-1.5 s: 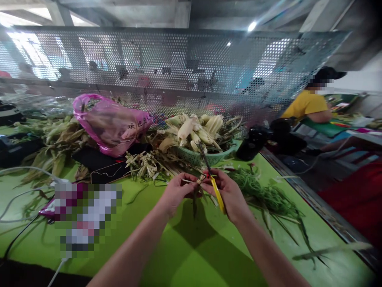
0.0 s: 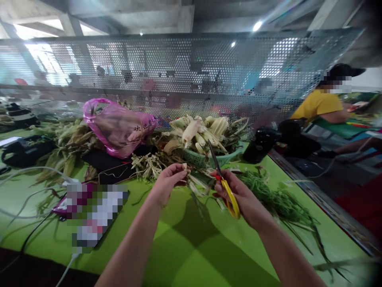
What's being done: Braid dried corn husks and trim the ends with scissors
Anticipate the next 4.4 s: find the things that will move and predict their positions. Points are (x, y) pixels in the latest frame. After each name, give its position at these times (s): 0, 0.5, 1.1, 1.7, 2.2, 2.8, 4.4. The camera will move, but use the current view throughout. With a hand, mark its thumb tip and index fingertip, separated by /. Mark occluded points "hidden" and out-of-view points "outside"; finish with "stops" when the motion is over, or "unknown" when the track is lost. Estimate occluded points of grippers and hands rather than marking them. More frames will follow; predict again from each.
yellow and red handled scissors: (223, 181) (237, 204) (220, 206) (221, 207) (221, 206) (221, 206) (226, 207)
small corn husk braid: (190, 174) (182, 172) (190, 172) (194, 177) (197, 178) (196, 178) (189, 171)
left hand: (188, 172)/(187, 170) (181, 169)/(182, 167) (188, 171)/(182, 172) (194, 174)/(184, 175) (197, 178)/(187, 178) (197, 179)/(187, 178) (190, 173)/(187, 169)
right hand: (214, 185)/(213, 175) (231, 218)/(223, 191) (210, 208)/(209, 194) (211, 209)/(208, 194) (213, 207)/(208, 194) (211, 205)/(208, 197) (216, 209)/(215, 197)

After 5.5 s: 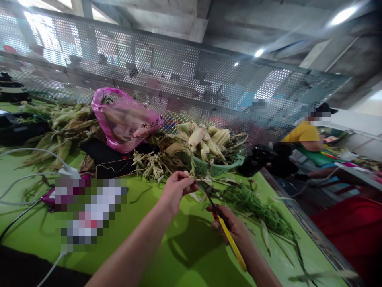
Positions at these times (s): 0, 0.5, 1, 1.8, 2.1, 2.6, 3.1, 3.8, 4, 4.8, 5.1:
yellow and red handled scissors: (221, 220) (221, 221) (222, 222) (220, 211) (229, 219) stops
small corn husk braid: (192, 175) (191, 175) (192, 175) (198, 180) (203, 185) (207, 190) (204, 191) (203, 187) (201, 186) (199, 185) (199, 183)
left hand: (196, 178)/(187, 179) (195, 178)/(186, 179) (194, 179)/(186, 179) (197, 184)/(195, 180) (201, 190)/(199, 186) (206, 190)/(206, 187) (205, 185)/(201, 189) (207, 187)/(204, 188) (202, 182)/(199, 184) (204, 188)/(200, 183) (206, 189)/(202, 183)
right hand: (211, 220)/(207, 210) (211, 222)/(207, 213) (212, 223)/(209, 215) (228, 215)/(222, 208) (217, 193)/(209, 187) (210, 192)/(209, 196) (211, 193)/(208, 193) (207, 193)/(206, 195) (206, 193)/(205, 196) (204, 198)/(208, 201) (204, 196)/(207, 201)

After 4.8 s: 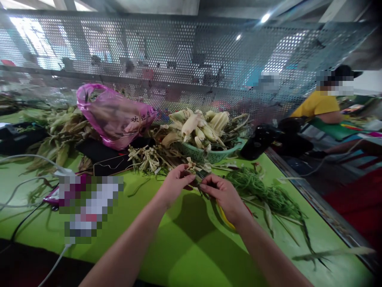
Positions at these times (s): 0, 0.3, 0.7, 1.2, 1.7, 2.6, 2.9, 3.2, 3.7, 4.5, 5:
small corn husk braid: (193, 173) (193, 172) (193, 173) (193, 175) (193, 174) (188, 173) (190, 173) (194, 176) (194, 176) (197, 176) (202, 175)
left hand: (198, 176)/(195, 171) (199, 177)/(197, 171) (197, 187)/(194, 167) (190, 180)/(191, 174) (196, 176)/(191, 172) (190, 172)/(186, 170) (193, 174)/(188, 172) (197, 179)/(192, 173) (197, 180)/(193, 174) (198, 190)/(198, 170) (201, 190)/(200, 169)
right hand: (199, 185)/(203, 189) (198, 183)/(202, 188) (199, 185)/(200, 180) (202, 187)/(199, 183) (201, 184)/(200, 183) (200, 187)/(199, 188) (201, 185)/(201, 187) (205, 180)/(205, 183) (199, 188)/(197, 185) (202, 184)/(201, 180) (205, 179)/(205, 182)

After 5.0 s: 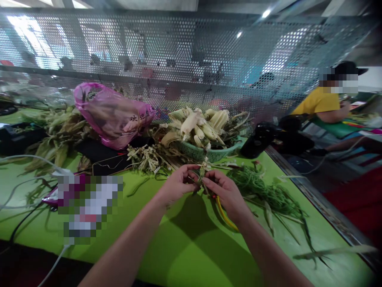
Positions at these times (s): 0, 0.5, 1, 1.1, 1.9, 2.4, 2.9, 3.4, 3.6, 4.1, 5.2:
yellow and red handled scissors: (218, 204) (218, 204) (218, 204) (218, 204) (218, 204) (218, 204) (218, 204) (218, 204) (218, 204) (218, 198) (225, 199)
small corn husk braid: (202, 174) (202, 174) (201, 175) (201, 175) (195, 176) (196, 178) (195, 175) (193, 176) (192, 173) (187, 174) (194, 177)
left hand: (201, 189)/(200, 168) (205, 185)/(198, 179) (198, 188)/(198, 184) (196, 187)/(197, 183) (200, 178)/(197, 176) (202, 183)/(200, 182) (193, 173)/(195, 174) (199, 184)/(198, 178) (196, 174)/(195, 172) (189, 172)/(195, 169) (196, 174)/(196, 175)
right hand: (204, 178)/(204, 181) (203, 180)/(206, 182) (202, 181)/(205, 182) (203, 181)/(205, 182) (202, 183)/(200, 182) (203, 182)/(202, 181) (203, 182)/(202, 178) (202, 182)/(201, 178) (200, 184)/(199, 178) (230, 202)/(224, 193) (220, 203)/(212, 186)

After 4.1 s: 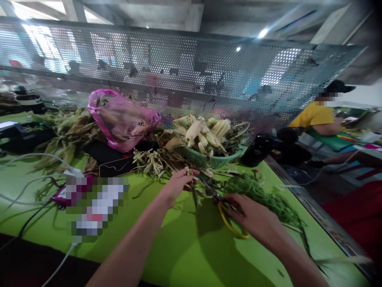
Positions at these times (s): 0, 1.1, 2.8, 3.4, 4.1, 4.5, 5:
yellow and red handled scissors: (221, 203) (229, 204) (225, 205) (228, 203) (223, 204) (225, 202) (225, 202)
small corn husk braid: (192, 179) (198, 182) (199, 185) (199, 181) (202, 183) (204, 183) (205, 183)
left hand: (194, 177)/(199, 174) (201, 180)/(200, 180) (200, 185)/(201, 183) (197, 179)/(202, 178) (204, 183)/(199, 179) (206, 182)/(202, 181) (207, 183)/(202, 182)
right hand: (233, 208)/(226, 199) (224, 207)/(216, 191) (219, 208)/(212, 200) (221, 205)/(219, 195) (223, 191)/(217, 188) (208, 182)/(208, 184) (209, 183)/(209, 184)

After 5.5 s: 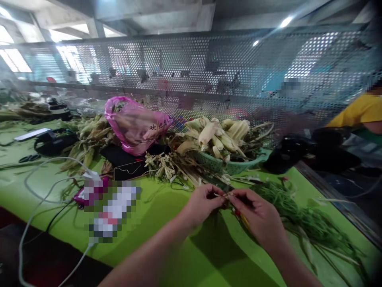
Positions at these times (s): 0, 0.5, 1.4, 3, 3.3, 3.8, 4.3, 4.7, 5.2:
bunch of braided corn husks: (161, 167) (161, 167) (161, 167) (166, 148) (164, 135) (168, 158) (174, 151) (174, 146) (170, 155)
left hand: (231, 199)/(224, 197) (225, 205)/(226, 207) (235, 208)/(232, 207) (158, 154)/(154, 135) (158, 140)/(152, 118) (180, 170)/(164, 149) (176, 171)/(177, 153) (175, 168)/(175, 150) (203, 182)/(206, 170)
right hand: (230, 196)/(229, 197) (230, 195)/(230, 199) (239, 192)/(237, 193) (229, 201)/(222, 193) (230, 202)/(223, 194) (227, 203)/(220, 196) (224, 204)/(218, 197) (225, 203)/(219, 196) (232, 198)/(227, 192)

